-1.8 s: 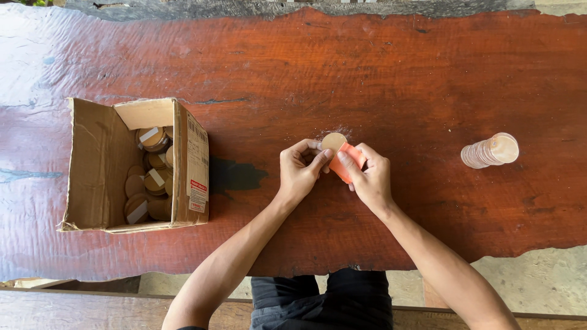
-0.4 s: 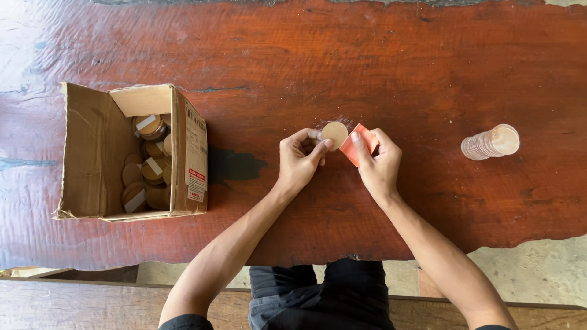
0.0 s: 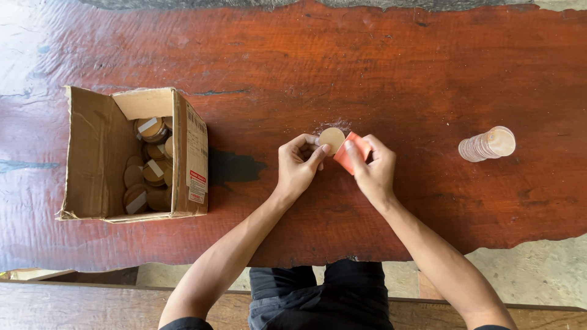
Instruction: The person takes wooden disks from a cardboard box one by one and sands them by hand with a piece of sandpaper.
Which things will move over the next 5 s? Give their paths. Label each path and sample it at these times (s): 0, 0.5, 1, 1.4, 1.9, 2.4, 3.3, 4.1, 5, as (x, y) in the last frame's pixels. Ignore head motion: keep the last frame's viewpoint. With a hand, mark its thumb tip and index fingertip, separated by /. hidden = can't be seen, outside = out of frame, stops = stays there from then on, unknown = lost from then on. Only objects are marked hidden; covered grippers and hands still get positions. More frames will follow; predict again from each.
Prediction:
folded orange sandpaper: (352, 152) (352, 152) (345, 157) (347, 153) (341, 158) (344, 154) (353, 148) (351, 150) (361, 142)
right hand: (349, 143)/(353, 156) (348, 142)/(353, 157) (339, 148)/(350, 162) (340, 147)/(354, 160) (334, 151)/(347, 165) (337, 148)/(352, 162) (346, 142)/(358, 158) (345, 144)/(354, 158) (357, 137)/(365, 146)

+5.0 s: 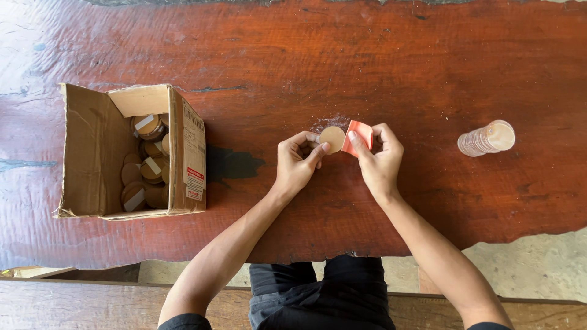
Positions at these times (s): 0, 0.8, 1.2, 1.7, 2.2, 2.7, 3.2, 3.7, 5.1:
folded orange sandpaper: (358, 138) (357, 138) (354, 138) (353, 139) (343, 146) (344, 146) (351, 140) (358, 136) (357, 137)
right hand: (354, 132)/(362, 141) (353, 133)/(362, 142) (351, 134)/(361, 140) (347, 135)/(359, 138) (335, 142)/(347, 146) (335, 142)/(349, 145) (346, 137)/(358, 138) (353, 131)/(364, 137) (351, 133)/(360, 137)

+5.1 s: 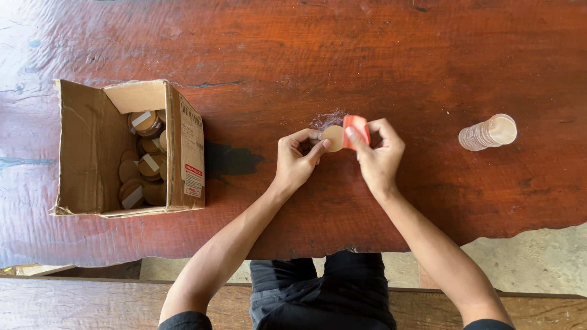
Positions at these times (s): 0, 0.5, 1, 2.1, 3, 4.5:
folded orange sandpaper: (356, 131) (343, 139) (342, 140) (358, 130) (354, 132) (352, 133)
right hand: (350, 127)/(360, 132) (335, 135)/(347, 138) (336, 136)/(346, 140) (353, 126)/(361, 131) (349, 129)/(359, 132) (346, 129)/(356, 133)

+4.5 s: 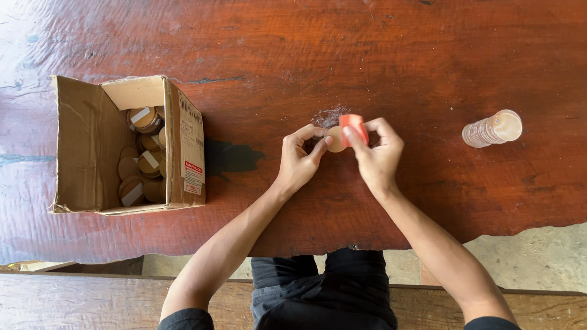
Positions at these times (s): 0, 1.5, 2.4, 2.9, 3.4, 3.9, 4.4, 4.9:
folded orange sandpaper: (353, 129) (349, 130) (345, 132) (342, 135) (351, 129) (353, 127) (344, 133) (367, 121)
left hand: (329, 135)/(332, 138) (333, 139)/(337, 139) (336, 141)/(338, 143) (335, 141)/(337, 142) (332, 138)/(335, 139) (332, 138)/(335, 139) (332, 137)/(336, 138) (322, 129)/(325, 128)
right hand: (348, 125)/(358, 129) (342, 127)/(353, 130) (339, 129)/(348, 134) (336, 131)/(347, 137) (345, 127)/(356, 132) (347, 124)/(356, 128) (339, 132)/(349, 135) (362, 120)/(367, 130)

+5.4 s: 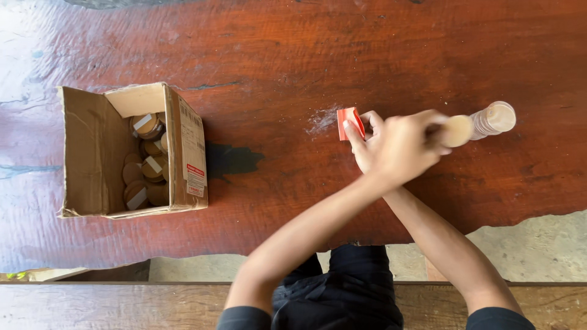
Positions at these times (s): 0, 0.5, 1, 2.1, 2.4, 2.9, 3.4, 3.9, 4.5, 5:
round wooden disk: (457, 131) (510, 115) (501, 117) stops
folded orange sandpaper: (349, 123) (351, 122) hidden (349, 125) (349, 125) (347, 125) (347, 125) (346, 126) (349, 123) (361, 120)
round wooden disk: (137, 198) (137, 198) (137, 198) hidden hidden (141, 142) (141, 137) (138, 140) (137, 125) (322, 125)
left hand: (442, 146)/(446, 125) (498, 111)/(486, 113) (412, 116)/(407, 114) (131, 182)/(144, 191) (122, 176)/(130, 187) (127, 138)/(126, 145) (137, 135)/(129, 143) (137, 151)/(118, 124) (131, 121)/(121, 123) (319, 130)/(315, 132)

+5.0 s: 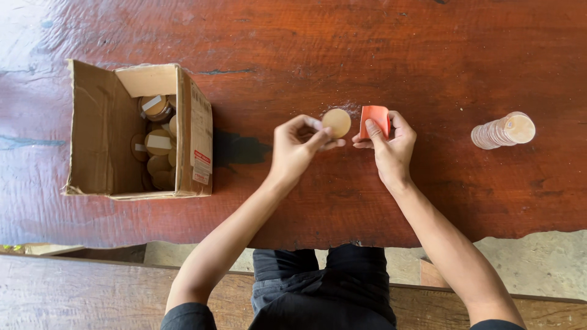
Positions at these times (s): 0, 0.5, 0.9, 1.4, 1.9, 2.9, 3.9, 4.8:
folded orange sandpaper: (374, 121) (364, 133) (357, 141) (351, 143) (349, 143) (353, 142) (362, 136) (365, 133)
right hand: (369, 117)/(370, 119) (359, 132)/(372, 109) (351, 132)/(360, 120) (349, 131)/(358, 125) (344, 133)/(358, 127) (350, 131)/(363, 125) (360, 123)/(373, 119) (364, 122)/(376, 117)

